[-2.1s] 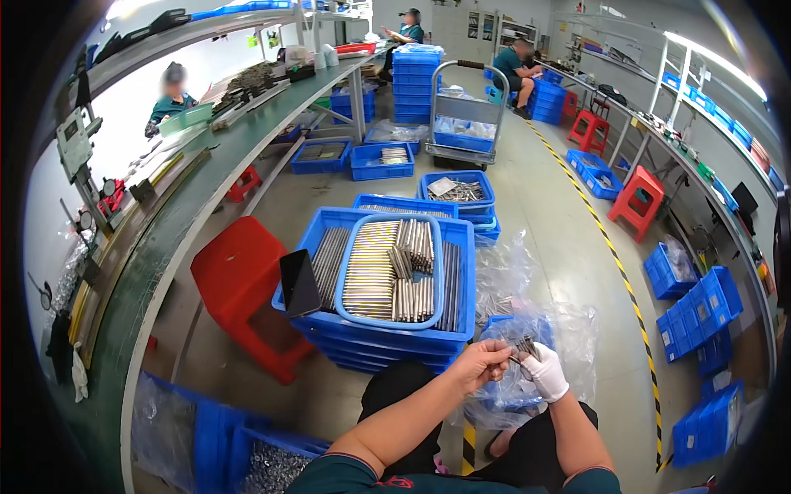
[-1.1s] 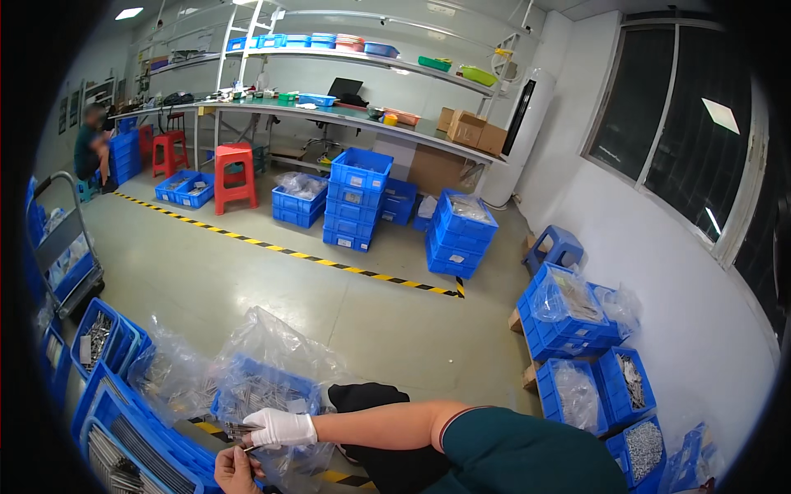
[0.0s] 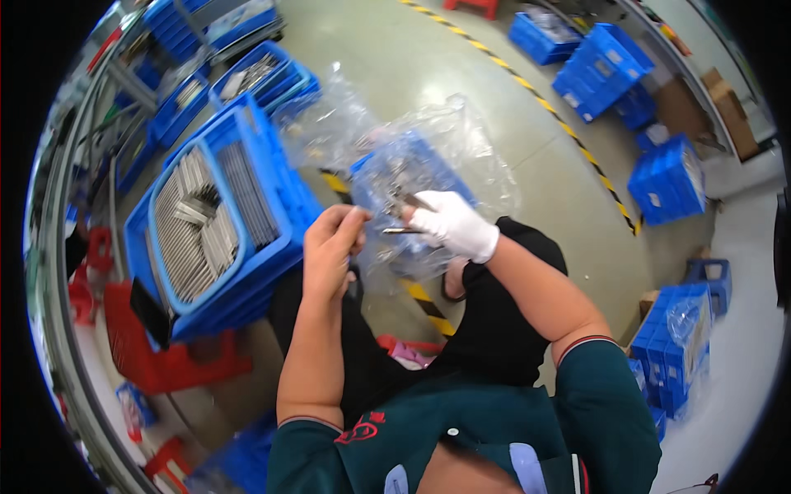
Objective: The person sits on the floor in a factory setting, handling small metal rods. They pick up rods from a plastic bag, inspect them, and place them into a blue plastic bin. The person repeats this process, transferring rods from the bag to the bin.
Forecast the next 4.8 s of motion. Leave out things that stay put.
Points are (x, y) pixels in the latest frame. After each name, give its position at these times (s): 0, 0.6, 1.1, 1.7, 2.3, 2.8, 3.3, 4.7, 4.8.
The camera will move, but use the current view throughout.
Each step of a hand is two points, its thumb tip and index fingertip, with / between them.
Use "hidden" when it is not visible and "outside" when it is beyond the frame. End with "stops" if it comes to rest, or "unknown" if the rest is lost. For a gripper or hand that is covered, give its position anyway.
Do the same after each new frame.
bundle of shiny metal rods: (410, 214) (389, 219) (379, 219) (379, 215) (380, 215) (380, 228) (383, 227) (386, 250) (387, 250)
left hand: (358, 212)/(366, 217) (365, 219)/(368, 228) (361, 222)/(364, 230) (354, 219)/(362, 218) (361, 222)/(361, 220) (361, 227)/(360, 226) (348, 221)/(349, 223) (360, 232)/(361, 230) (361, 233)/(362, 230)
right hand: (404, 213)/(406, 226) (390, 226)/(399, 227) (380, 226)/(392, 224) (380, 220)/(391, 217) (378, 219)/(388, 217) (381, 233)/(392, 231) (381, 230)/(390, 232) (381, 252)/(399, 253) (382, 253)/(400, 253)

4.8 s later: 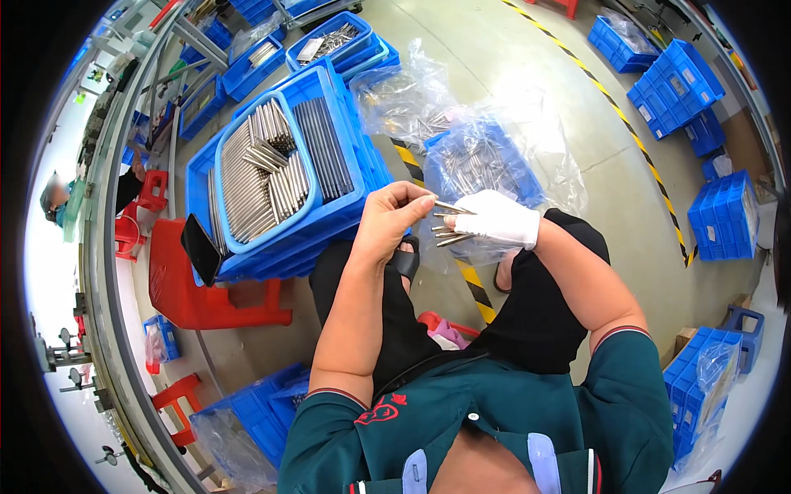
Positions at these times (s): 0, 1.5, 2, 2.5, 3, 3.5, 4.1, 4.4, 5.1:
bundle of shiny metal rods: (454, 222) (455, 195) (445, 198) (436, 203) (442, 191) (450, 181) stops
left hand: (432, 200)/(433, 199) (438, 174)/(460, 162) (424, 161)/(417, 167) (415, 160)/(414, 167) (412, 171)/(422, 182) (406, 174)/(417, 184) (421, 184)/(434, 185) (416, 187)/(431, 185) (418, 189)/(432, 193)
right hand: (448, 224)/(465, 229) (442, 148)/(440, 151) (446, 184)/(446, 201) (444, 216)/(439, 227) (450, 196)/(448, 207) (460, 186)/(462, 197) (459, 187)/(466, 195) stops

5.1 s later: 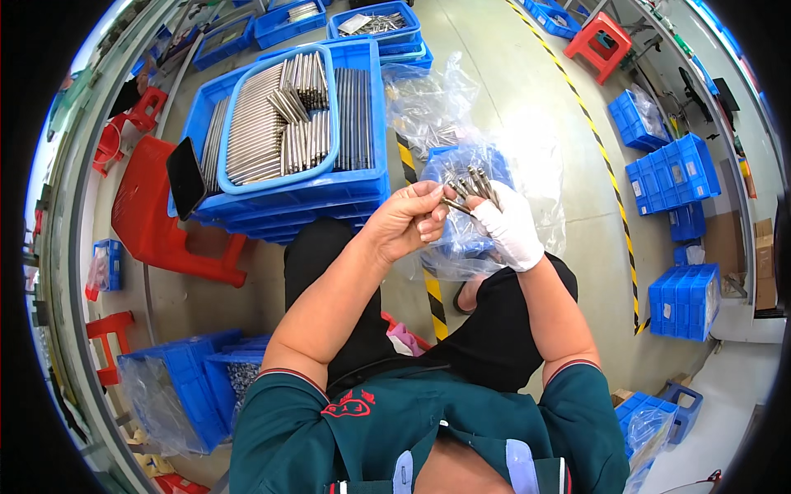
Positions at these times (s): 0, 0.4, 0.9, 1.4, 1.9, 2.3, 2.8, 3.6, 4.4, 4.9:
bundle of shiny metal rods: (472, 191) (474, 193) (476, 190) (478, 200) (468, 213) (467, 211) (461, 214) (461, 215) (461, 220) (467, 221)
left hand: (437, 188)/(448, 195) (441, 191)/(452, 197) (449, 190)/(455, 195) (443, 188)/(444, 193) (449, 213)/(450, 211) (446, 201)/(445, 200) (448, 206)/(444, 207) (443, 198)/(446, 201) (445, 200)/(445, 206) (435, 194)/(432, 198)
right hand: (470, 202)/(475, 207) (473, 204)/(477, 209) (473, 198)/(481, 207) (479, 206)/(481, 215) (469, 220)/(475, 222) (472, 218)/(475, 221) (464, 223)/(467, 219) (465, 223)/(468, 221) (463, 223)/(467, 229) (466, 224)/(468, 236)

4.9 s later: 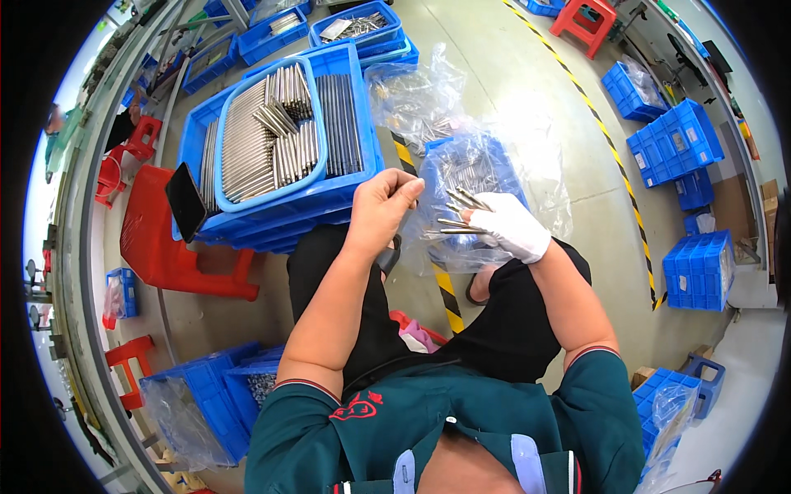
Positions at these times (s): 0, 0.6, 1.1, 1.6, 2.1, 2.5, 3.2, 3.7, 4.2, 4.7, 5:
bundle of shiny metal rods: (463, 212) (456, 223) (454, 224) (448, 230) (447, 229) (449, 227) (376, 113) (300, 104) (296, 106) hidden hidden
left hand: (428, 189)/(425, 193) (438, 202)/(438, 203) (437, 206)/(436, 207) (438, 204)/(436, 206) (445, 207)/(441, 207) (445, 201)/(439, 204) (436, 198)/(429, 200) (432, 191)/(426, 195) (427, 188)/(422, 193) (431, 187)/(427, 191) (435, 191)/(433, 189)
right hand: (462, 216)/(466, 227) (459, 226)/(467, 240) (455, 227)/(462, 238) (451, 233)/(456, 239) (451, 233)/(455, 237) (453, 231)/(455, 236) (376, 138)/(388, 125) (323, 103)/(326, 101) (304, 94)/(307, 92) (305, 99)/(311, 98) (307, 109)/(315, 108)

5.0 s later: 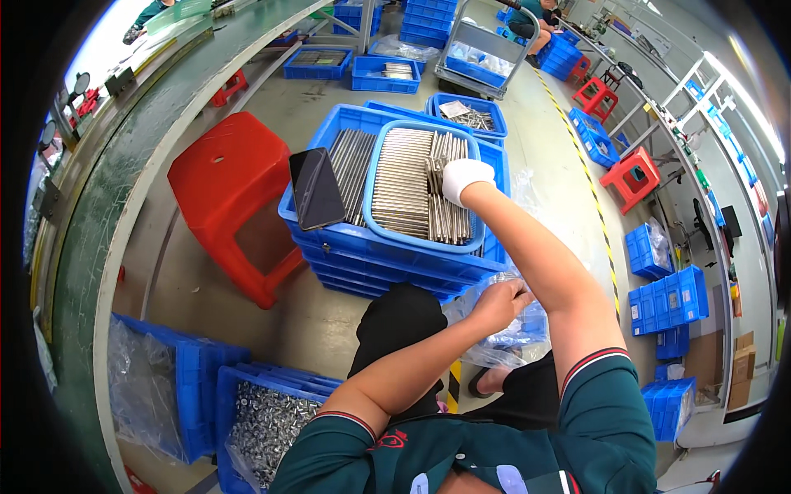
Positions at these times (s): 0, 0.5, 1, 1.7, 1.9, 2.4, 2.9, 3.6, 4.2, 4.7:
right hand: (455, 182)/(455, 184) (440, 181)/(449, 180) (454, 161)/(450, 165) (444, 176)/(432, 169) (444, 192)/(440, 180) (446, 187)/(445, 179) (449, 172)/(444, 170) (440, 169)/(439, 158) (438, 173)/(422, 167) (445, 179)/(440, 178)

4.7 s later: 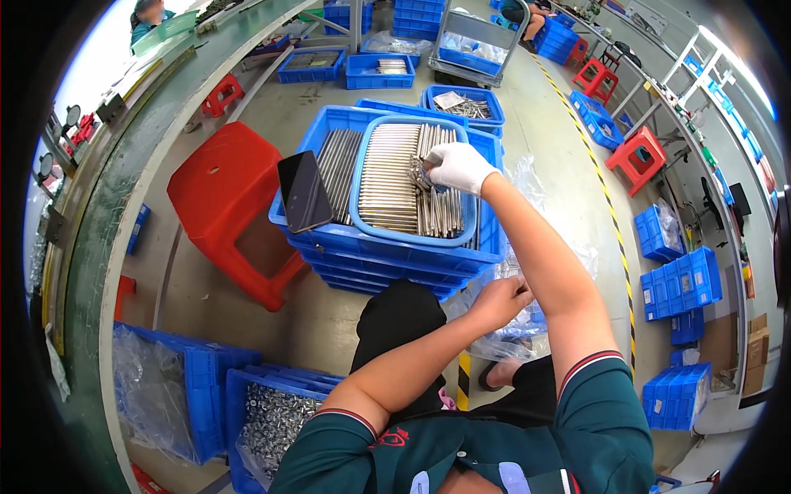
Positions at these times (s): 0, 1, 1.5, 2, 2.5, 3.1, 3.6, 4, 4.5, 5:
right hand: (435, 172)/(431, 171) (423, 175)/(423, 169) (438, 174)/(435, 162) (420, 182)/(427, 174) (428, 176)/(428, 171) (429, 184)/(430, 188) (422, 174)/(426, 176) (491, 160)/(492, 159) (552, 278)/(551, 280) (516, 309)/(513, 308)

